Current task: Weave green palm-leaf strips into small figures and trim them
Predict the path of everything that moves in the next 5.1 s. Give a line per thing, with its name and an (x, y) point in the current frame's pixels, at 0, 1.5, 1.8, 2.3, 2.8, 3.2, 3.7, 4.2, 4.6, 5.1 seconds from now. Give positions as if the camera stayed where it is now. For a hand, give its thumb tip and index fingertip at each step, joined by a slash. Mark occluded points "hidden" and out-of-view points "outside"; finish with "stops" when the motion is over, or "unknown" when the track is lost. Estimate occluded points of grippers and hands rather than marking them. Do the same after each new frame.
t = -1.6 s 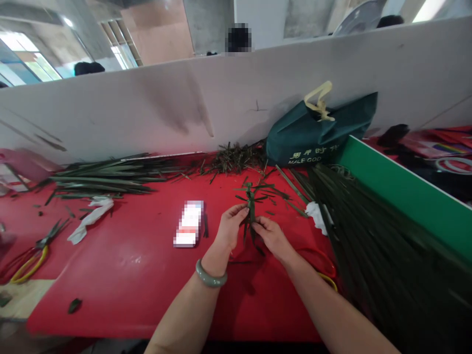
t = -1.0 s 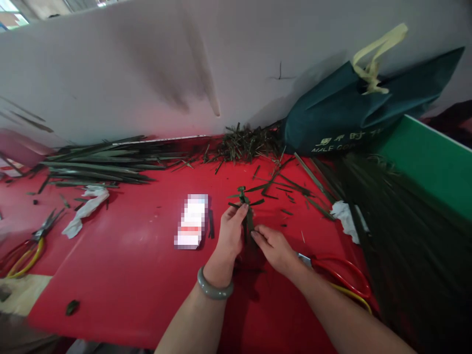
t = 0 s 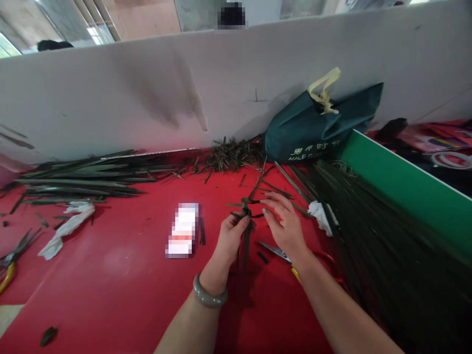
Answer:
woven green palm-leaf figure: (246, 216) (250, 216) (250, 217) (248, 216) (250, 216) (247, 215) (251, 215) stops
right hand: (267, 210)/(261, 203) (262, 216)/(255, 213) (261, 217)/(254, 214) (261, 217)/(256, 210) (262, 216)/(257, 211) (263, 215)/(259, 213) (257, 219)/(256, 216) (262, 214)/(261, 214) (263, 213)/(261, 213) (260, 213)/(257, 215)

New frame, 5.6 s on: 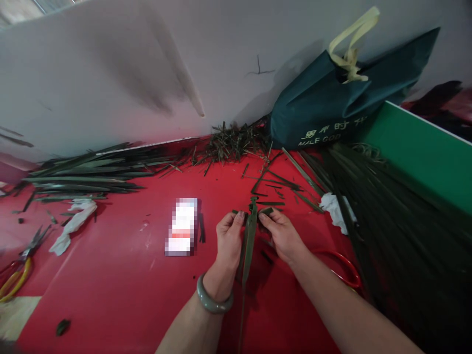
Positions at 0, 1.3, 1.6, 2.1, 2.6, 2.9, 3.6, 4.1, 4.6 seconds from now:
left hand: (242, 214)/(245, 221) (257, 229)/(258, 221) (259, 227)/(257, 217) (263, 229)/(259, 221) (264, 227)/(259, 218) (267, 230)/(260, 219) (256, 222)/(251, 215) (255, 220)/(255, 216) (255, 221)/(252, 219)
right hand: (259, 215)/(257, 219) (260, 215)/(258, 226) (262, 213)/(262, 219) (263, 211)/(265, 219) (264, 211)/(267, 220) (263, 212)/(265, 219) (257, 221)/(255, 210) (261, 216)/(255, 215) (260, 216)/(256, 218)

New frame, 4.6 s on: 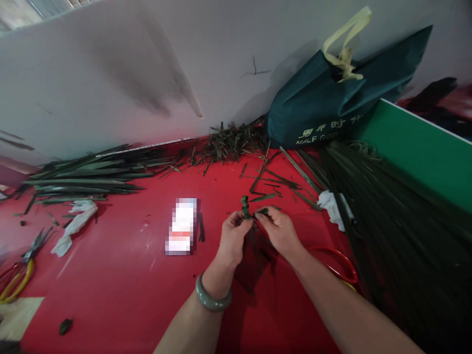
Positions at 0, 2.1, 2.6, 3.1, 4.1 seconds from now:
woven green palm-leaf figure: (247, 212) (247, 212) (248, 211) (239, 207) (241, 205)
left hand: (253, 219)/(250, 217) (248, 214)/(246, 212) (248, 215)/(247, 212) (239, 212)/(238, 206) (240, 212)/(243, 211)

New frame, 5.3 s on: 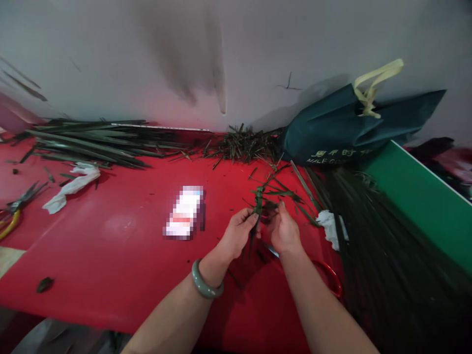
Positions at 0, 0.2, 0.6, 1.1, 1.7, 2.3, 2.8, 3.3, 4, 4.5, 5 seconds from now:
woven green palm-leaf figure: (259, 207) (264, 213) (262, 211) (252, 204) (248, 202) (246, 203) (254, 206) (257, 207) (253, 211) (252, 212) (254, 209)
left hand: (258, 214)/(258, 220) (264, 218)/(262, 227) (262, 216)/(260, 224) (250, 210)/(253, 212) (247, 207)/(250, 209) (246, 207)/(248, 207) (256, 215)/(257, 218) (258, 216)/(259, 221) (249, 209)/(250, 211) (244, 206)/(245, 210) (253, 212)/(253, 211)
right hand: (276, 203)/(266, 203) (264, 210)/(256, 212) (265, 210)/(263, 209) (258, 210)/(255, 209) (246, 220)/(241, 218) (248, 219)/(243, 218) (262, 211)/(258, 202) (264, 211)/(259, 206) (259, 214)/(255, 212) (257, 215)/(253, 217) (259, 214)/(255, 212)

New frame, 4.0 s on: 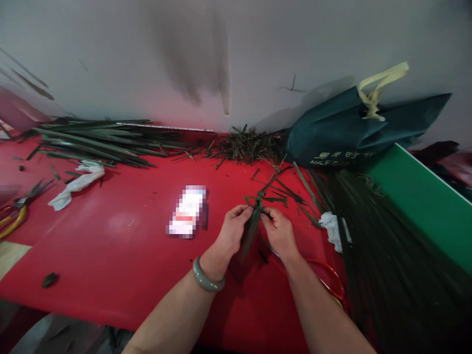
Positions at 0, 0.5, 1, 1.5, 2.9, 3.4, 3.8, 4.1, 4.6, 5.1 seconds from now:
woven green palm-leaf figure: (257, 211) (255, 212) (257, 209) (249, 206) (259, 204) (254, 203) (254, 205) (252, 202) (262, 208) (258, 210)
left hand: (253, 209)/(254, 211) (248, 206)/(248, 210) (256, 212)/(256, 211) (253, 209)/(250, 208) (257, 214)/(255, 207) (253, 211)/(254, 206) (252, 209)/(257, 208) (251, 208)/(254, 210) (261, 215)/(260, 209) (258, 215)/(253, 209)
right hand: (262, 214)/(258, 213) (260, 215)/(256, 217) (262, 215)/(258, 212) (251, 219)/(248, 223) (257, 218)/(254, 213) (253, 222)/(251, 210) (258, 217)/(254, 209) (263, 211)/(259, 210) (267, 210)/(266, 208) (264, 211)/(262, 214)

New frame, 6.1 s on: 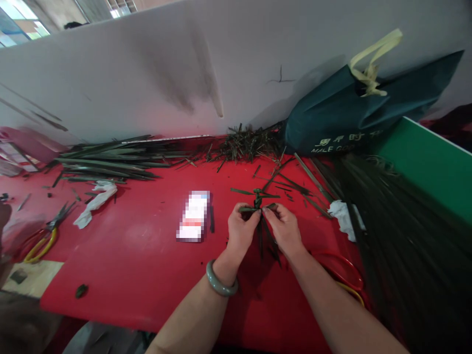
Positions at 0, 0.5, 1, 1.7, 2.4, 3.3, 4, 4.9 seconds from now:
woven green palm-leaf figure: (258, 206) (260, 206) (263, 206) (259, 205) (259, 205) (249, 202) (253, 202) (250, 199)
left hand: (259, 211)/(253, 209) (258, 210)/(259, 208) (258, 214)/(263, 204) (258, 212)/(259, 205) (257, 212)/(258, 204) (250, 206)/(252, 207) (250, 205)/(259, 204) (246, 203)/(254, 205)
right hand: (265, 209)/(264, 212) (265, 208)/(264, 210) (264, 209)/(262, 212) (264, 210)/(264, 214) (263, 209)/(262, 213) (254, 216)/(254, 216) (254, 219)/(247, 219) (255, 215)/(252, 221)

